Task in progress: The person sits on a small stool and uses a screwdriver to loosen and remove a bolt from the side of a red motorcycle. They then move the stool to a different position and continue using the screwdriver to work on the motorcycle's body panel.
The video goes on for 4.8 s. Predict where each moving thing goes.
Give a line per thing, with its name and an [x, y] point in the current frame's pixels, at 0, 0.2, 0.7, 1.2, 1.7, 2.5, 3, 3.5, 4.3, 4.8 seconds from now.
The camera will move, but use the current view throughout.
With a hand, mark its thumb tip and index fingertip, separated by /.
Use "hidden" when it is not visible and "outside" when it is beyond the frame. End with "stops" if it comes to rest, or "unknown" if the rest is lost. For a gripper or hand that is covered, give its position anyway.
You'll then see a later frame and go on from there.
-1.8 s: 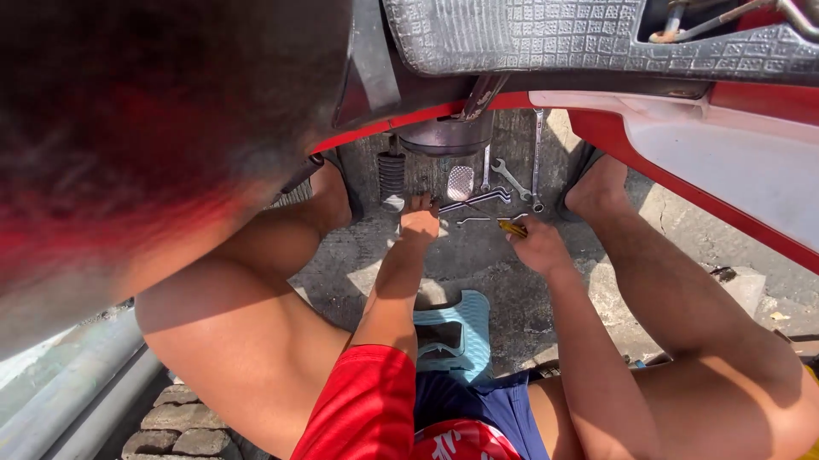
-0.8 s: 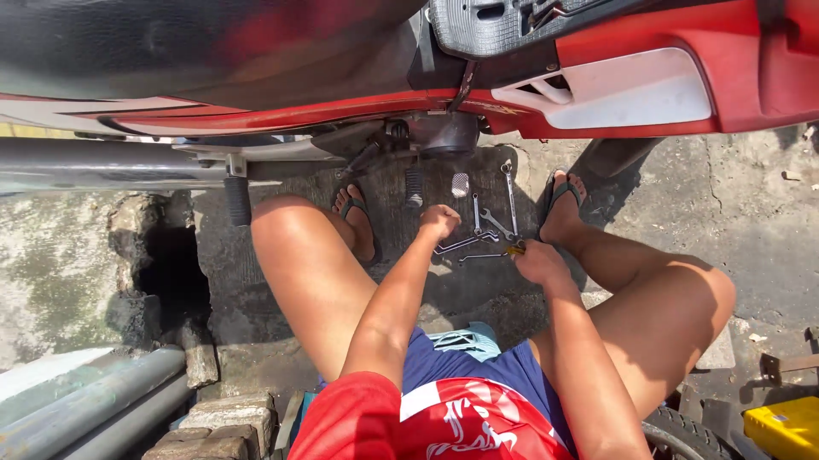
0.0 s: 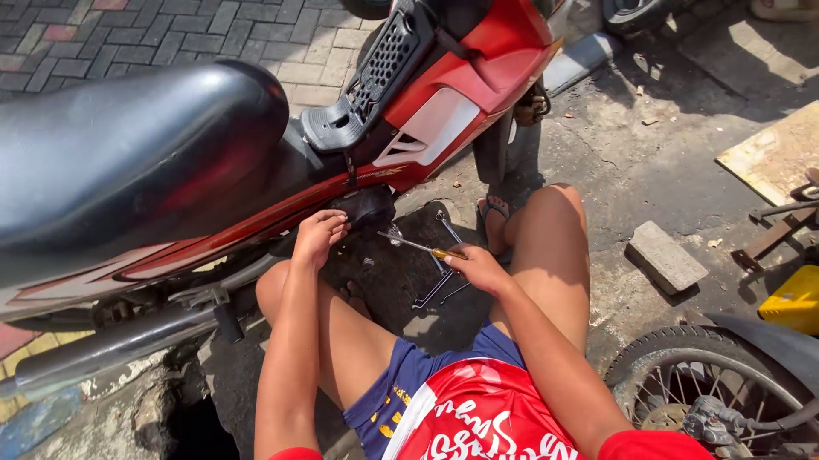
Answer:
yellow-handled screwdriver: [425, 249] [430, 235] [408, 214] [392, 218] [382, 226] [378, 228] [385, 222] [384, 221] [372, 225] [372, 225]
left hand: [346, 217]/[344, 214] [352, 208]/[352, 205] [357, 200]/[358, 202] [363, 201]/[368, 199] [344, 200]/[348, 204] [338, 201]/[345, 203] [347, 196]/[348, 202] stops
right hand: [446, 259]/[445, 257] [447, 249]/[447, 246] [423, 227]/[422, 230] [408, 233]/[406, 238] [399, 241]/[398, 243] [395, 245]/[395, 238] [401, 240]/[403, 235] [395, 242]/[397, 234] [378, 248]/[384, 240] [377, 248]/[383, 242]

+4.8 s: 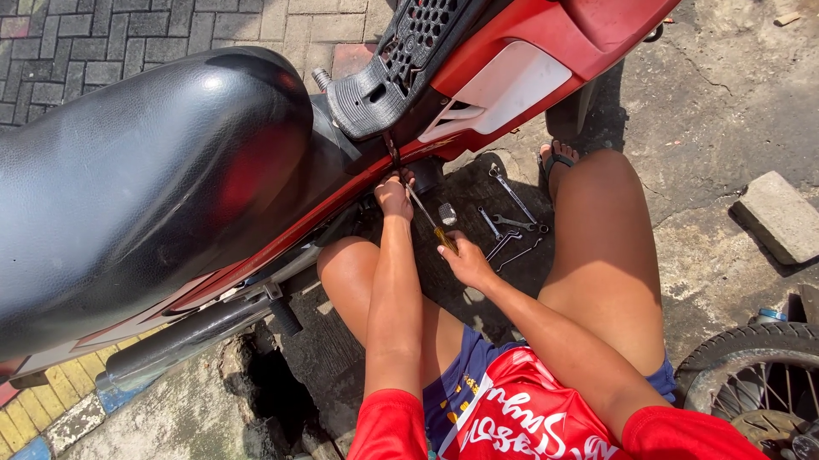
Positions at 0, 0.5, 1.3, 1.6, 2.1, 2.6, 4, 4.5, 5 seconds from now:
left hand: [398, 176]/[399, 173] [396, 176]/[401, 175] [394, 172]/[402, 171] [394, 172]/[401, 170] [393, 173]/[399, 172] [398, 180]/[401, 176] [433, 204]/[439, 203] [434, 203]/[439, 202] [429, 197]/[444, 202]
right hand: [440, 249]/[444, 237] [441, 246]/[442, 237] [443, 244]/[440, 243] [440, 248]/[440, 239] [442, 240]/[438, 248] [438, 235]/[442, 238] [454, 226]/[450, 234] [450, 234]/[441, 244] [446, 234]/[439, 244]

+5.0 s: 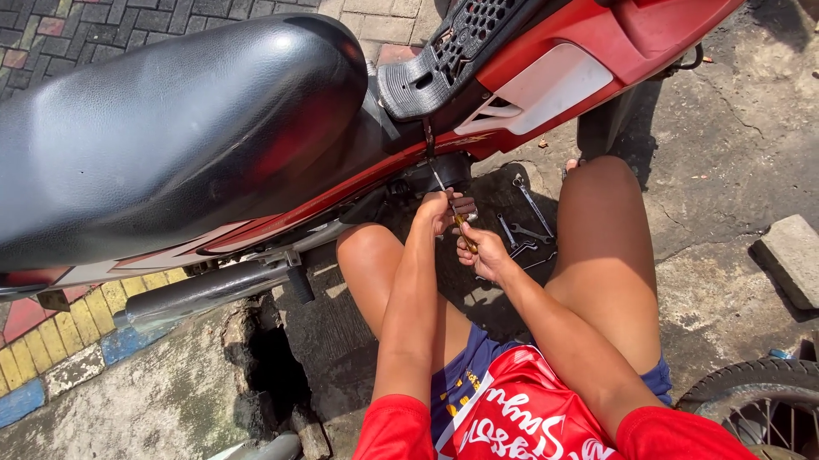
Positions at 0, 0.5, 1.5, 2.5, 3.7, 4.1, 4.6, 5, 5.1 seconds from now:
left hand: [450, 188]/[463, 195] [450, 184]/[461, 191] [452, 191]/[459, 197] [429, 176]/[428, 178] [427, 162]/[424, 169] [422, 165]/[420, 171] [427, 165]/[429, 168] [431, 169]/[433, 171] [430, 172]/[432, 173]
right hand: [463, 221]/[455, 231] [469, 220]/[460, 232] [454, 227]/[458, 230] [452, 215]/[460, 222] [446, 208]/[443, 226] [449, 212]/[448, 226] [446, 217]/[451, 225] stops

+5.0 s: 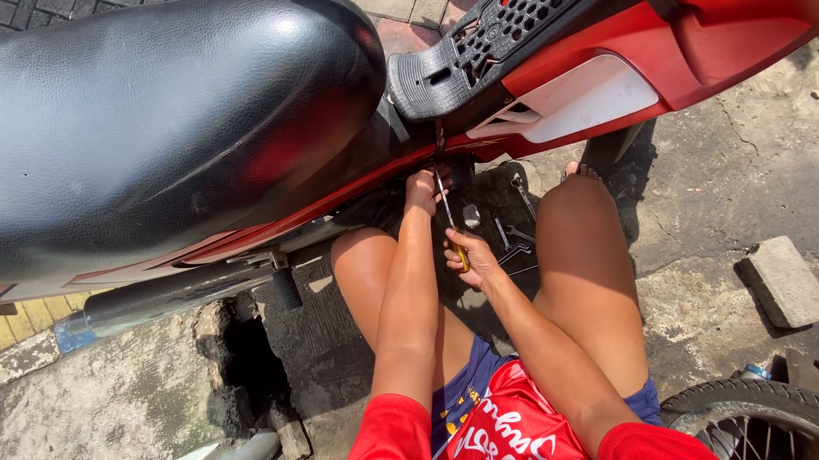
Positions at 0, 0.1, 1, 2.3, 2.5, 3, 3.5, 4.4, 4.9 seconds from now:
left hand: [434, 172]/[435, 173] [432, 175]/[434, 175] [449, 203]/[454, 204] [465, 207]/[459, 206] [465, 208]/[460, 206] [466, 202]/[462, 202] [429, 171]/[415, 174] [431, 173]/[426, 175] [430, 174]/[429, 174]
right hand: [446, 228]/[449, 235] [445, 231]/[454, 235] [444, 271]/[461, 257] [467, 251]/[453, 252] [464, 247]/[449, 251] [460, 229]/[457, 237] [462, 227]/[455, 235] [451, 242]/[460, 236] [457, 229]/[452, 226]

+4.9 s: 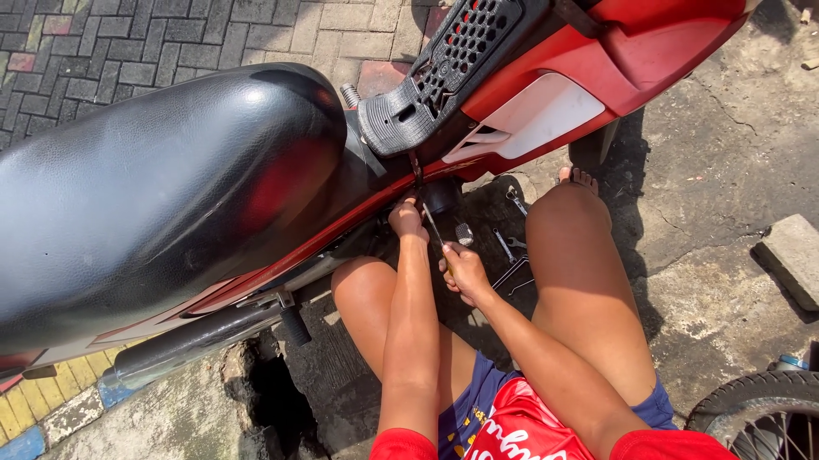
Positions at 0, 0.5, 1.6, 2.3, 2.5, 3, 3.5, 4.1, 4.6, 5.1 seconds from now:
left hand: [417, 196]/[416, 196] [417, 195]/[419, 195] [418, 196]/[419, 196] [416, 208]/[416, 200] [404, 215]/[406, 203] [375, 242]/[379, 228] [376, 231]/[381, 219] [435, 224]/[445, 224] [434, 220]/[441, 220] [434, 222]/[444, 226]
right hand: [446, 245]/[443, 243] [443, 252]/[450, 243] [446, 244]/[443, 252] [449, 244]/[441, 247] [446, 243]/[448, 247] [440, 248]/[440, 261] [442, 242]/[441, 259] [431, 247]/[437, 254] [438, 257]/[442, 254] [442, 245]/[441, 259]

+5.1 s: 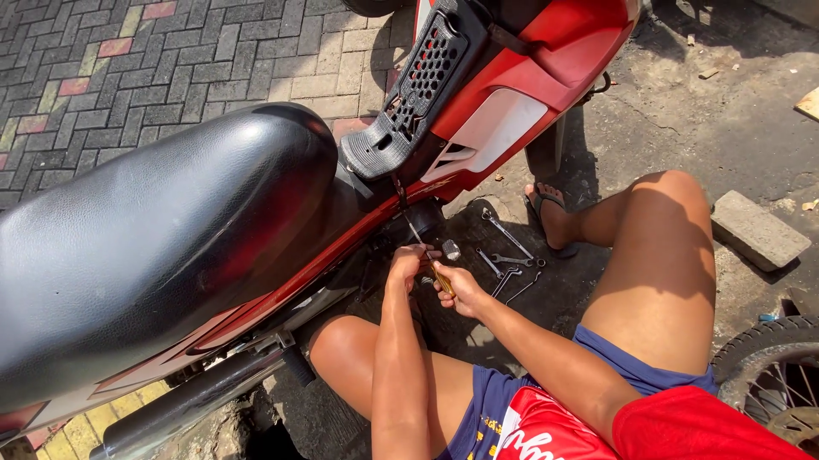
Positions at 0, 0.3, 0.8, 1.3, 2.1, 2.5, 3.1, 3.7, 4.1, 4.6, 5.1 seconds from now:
left hand: [423, 243]/[433, 245] [434, 243]/[437, 246] [425, 241]/[433, 243] [436, 236]/[440, 240] [424, 233]/[431, 233] [425, 236]/[432, 234] [427, 239]/[431, 236] [419, 234]/[424, 230] [420, 238]/[424, 233] [420, 235]/[431, 234] [426, 236]/[431, 236]
right hand: [435, 261]/[435, 275] [434, 268]/[434, 266] [437, 257]/[436, 272] [439, 257]/[436, 268] [444, 254]/[442, 259] [439, 270]/[447, 264] [444, 263]/[448, 261] [441, 251]/[440, 268] [431, 272]/[444, 259] [439, 245]/[437, 269] [436, 266]/[434, 269]

